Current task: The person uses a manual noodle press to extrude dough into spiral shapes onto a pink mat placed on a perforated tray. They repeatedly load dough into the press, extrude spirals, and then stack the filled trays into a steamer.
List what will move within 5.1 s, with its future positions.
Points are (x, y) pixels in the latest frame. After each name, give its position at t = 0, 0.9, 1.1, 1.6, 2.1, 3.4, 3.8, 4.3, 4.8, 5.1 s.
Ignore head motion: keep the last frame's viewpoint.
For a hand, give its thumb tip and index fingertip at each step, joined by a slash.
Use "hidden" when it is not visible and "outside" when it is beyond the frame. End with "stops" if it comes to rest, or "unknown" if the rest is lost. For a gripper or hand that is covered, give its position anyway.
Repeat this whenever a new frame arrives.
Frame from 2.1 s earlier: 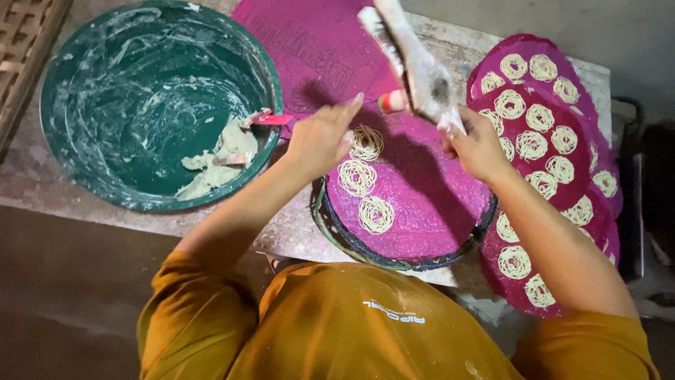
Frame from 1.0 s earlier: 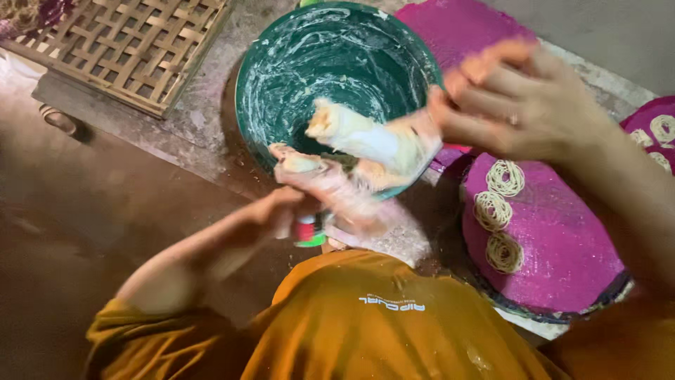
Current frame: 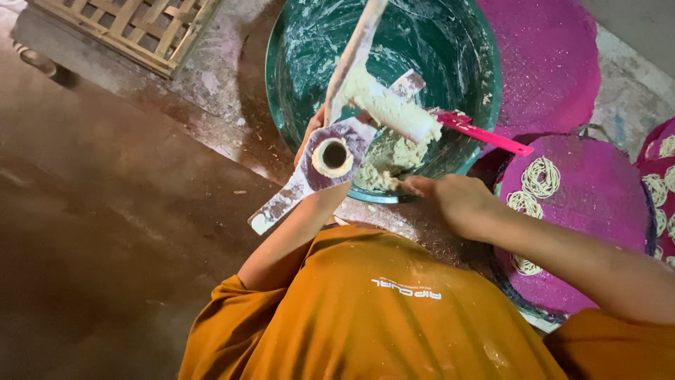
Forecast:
wooden noodle press: (337, 135) (365, 137) (371, 125) (364, 109) (342, 67) (651, 285) (659, 328) outside (659, 332) (657, 331)
dough-covered flat stick: (392, 184) (389, 156) (382, 141) (377, 124) (349, 72) (354, 160) stops
left hand: (366, 137)/(357, 111) (372, 168)/(368, 135) (378, 163)/(379, 115) (372, 141)/(374, 81) (340, 78)/(321, 21) (550, 283)/(555, 250) (635, 361)/(666, 343) (669, 253)/outside (635, 231)/(648, 248) (639, 227)/(650, 246)
right hand: (432, 196)/(412, 183) (457, 185)/(438, 163) (437, 166)/(420, 139) (445, 162)/(434, 132) (412, 138)/(398, 95) outside outside outside (672, 370)/outside (671, 371)/outside

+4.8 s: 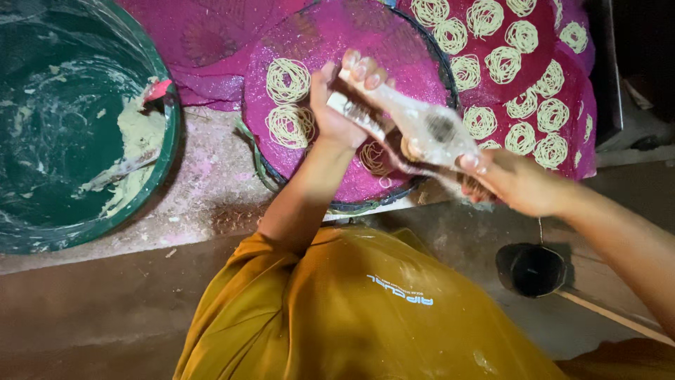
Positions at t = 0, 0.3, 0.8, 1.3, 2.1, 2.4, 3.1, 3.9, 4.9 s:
wooden noodle press: (422, 132) (416, 133) (432, 113) (440, 94) (374, 71) (381, 78) (411, 54) (443, 95) (457, 63)
left hand: (326, 57)/(345, 65) (319, 51)/(340, 62) (356, 61)/(389, 95) (360, 110)/(361, 76) (270, 4)/(299, 21) (280, 14)/(307, 25) (332, 78)/(329, 57) (358, 17)/(381, 39) (388, 54)/(400, 68)
right hand: (460, 156)/(463, 192) (455, 158)/(453, 191) (470, 142)/(458, 161) (471, 130)/(451, 151) (410, 91)/(420, 124) (416, 92)/(427, 128) (441, 88)/(433, 113) (478, 109)/(477, 142) (494, 90)/(485, 113)

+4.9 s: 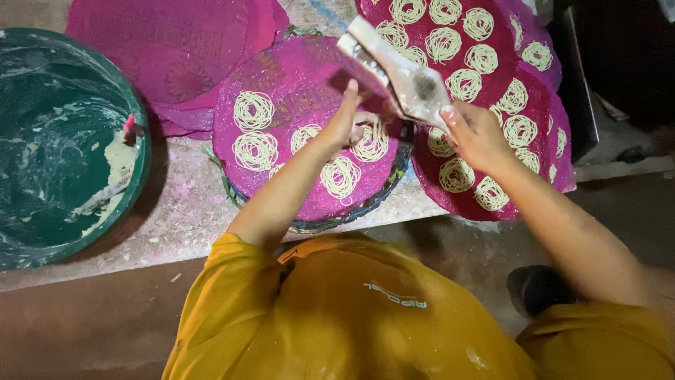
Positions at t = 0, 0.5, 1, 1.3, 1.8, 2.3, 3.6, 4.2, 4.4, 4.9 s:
wooden noodle press: (411, 87) (447, 117) (459, 133) (463, 133) (466, 135) (365, 187) outside outside (3, 202) outside
dough-covered flat stick: (102, 196) (102, 196) (102, 196) (102, 196) (102, 196) (102, 196) (67, 184) (70, 188) (71, 190) (73, 194)
left hand: (351, 83)/(370, 94) (342, 189)/(352, 177) (339, 205)/(341, 198) (333, 198)/(339, 189) (326, 194)/(334, 184) (329, 207)/(330, 176) outside (9, 193)/outside (27, 191)/outside outside
right hand: (446, 109)/(445, 131) (478, 158)/(447, 162) (482, 186)/(448, 179) (485, 184)/(452, 178) (482, 187)/(449, 181) (394, 231)/(411, 212) (85, 163)/(61, 148) (125, 131)/(135, 129) (130, 160)/(137, 157) (74, 183)/(79, 180)

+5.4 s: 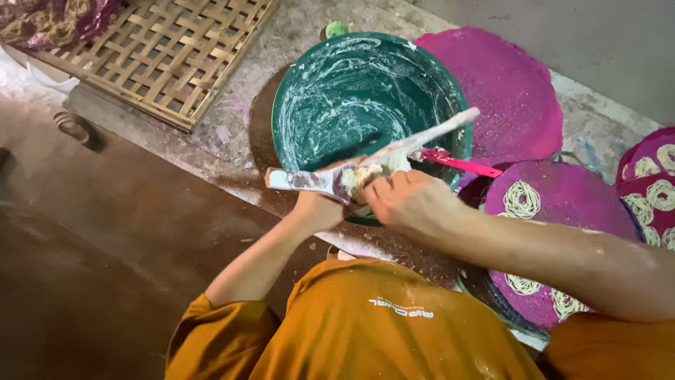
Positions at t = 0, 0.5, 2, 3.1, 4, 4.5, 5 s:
wooden noodle press: (353, 171) (356, 161) (308, 94) (504, 228) outside outside outside
dough-covered flat stick: (364, 179) (363, 175) (330, 157) hidden (393, 209) stops
round black-rimmed tray with pink mat: (561, 248) (561, 248) (561, 248) (561, 248) (561, 248) (547, 267) (556, 251)
left hand: (356, 190)/(364, 152) (353, 183)/(353, 142) (312, 115)/(282, 67) (442, 257)/(450, 231) (648, 263)/outside (598, 188)/(611, 193) (476, 200)/(487, 190)
right hand: (395, 193)/(393, 186) (397, 191)/(392, 181) (372, 181)/(357, 151) (608, 248)/(618, 148) outside outside outside/(628, 362)

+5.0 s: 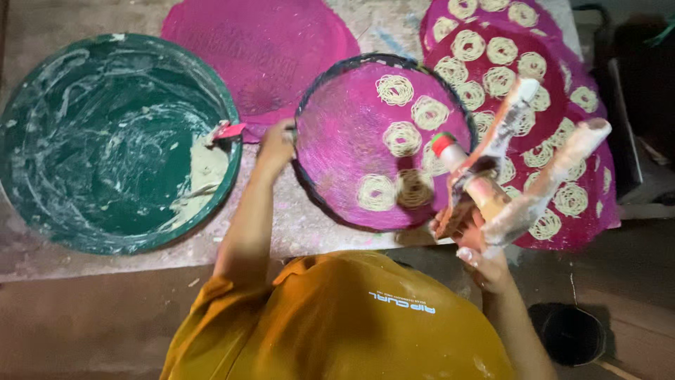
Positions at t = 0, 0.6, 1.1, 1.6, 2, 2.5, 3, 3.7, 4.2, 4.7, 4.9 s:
wooden noodle press: (496, 195) (383, 205) (377, 173) (382, 171) (395, 158) (417, 137) (392, 123) (389, 116) (402, 97) (376, 113) (362, 82)
round black-rimmed tray with pink mat: (385, 142) (368, 142) stops
left hand: (295, 137)/(301, 121) (295, 142)/(344, 105) (294, 113)/(310, 111) (297, 110)/(313, 107) (317, 105)/(350, 123) (346, 182)/(337, 141) (303, 58)/(328, 68) (302, 59)/(324, 68) (348, 92)/(365, 106) (293, 57)/(323, 54) (266, 28)/(299, 41)
right hand: (463, 254)/(458, 208) (443, 222)/(398, 225) (427, 204)/(418, 229) (426, 198)/(425, 226) (431, 187)/(421, 197) (446, 173)/(429, 181) (432, 143)/(433, 173) (427, 130)/(434, 159) (434, 121)/(435, 143) (422, 117)/(412, 147) (401, 93)/(407, 129)

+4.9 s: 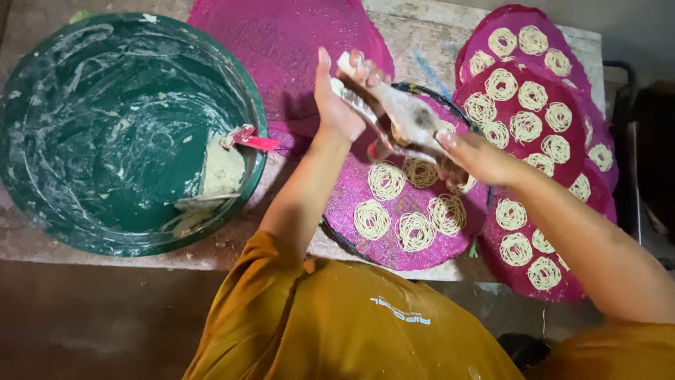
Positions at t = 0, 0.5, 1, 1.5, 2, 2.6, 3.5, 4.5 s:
wooden noodle press: (406, 118) (394, 103) (400, 97) (419, 85) (367, 153) (358, 153) (372, 132) (531, 183)
left hand: (319, 47)/(352, 67) (312, 39)/(338, 58) (319, 41)/(357, 50) (361, 124)/(351, 95) (290, 101)/(305, 117) (289, 97)/(298, 116) (324, 133)/(329, 128) (329, 235)/(322, 206)
right hand: (441, 136)/(438, 169) (423, 120)/(425, 140) (431, 115)/(428, 126) (444, 114)/(436, 127) (402, 164)/(407, 183) (391, 163)/(396, 174) (407, 152)/(408, 165) (532, 235)/(501, 218)

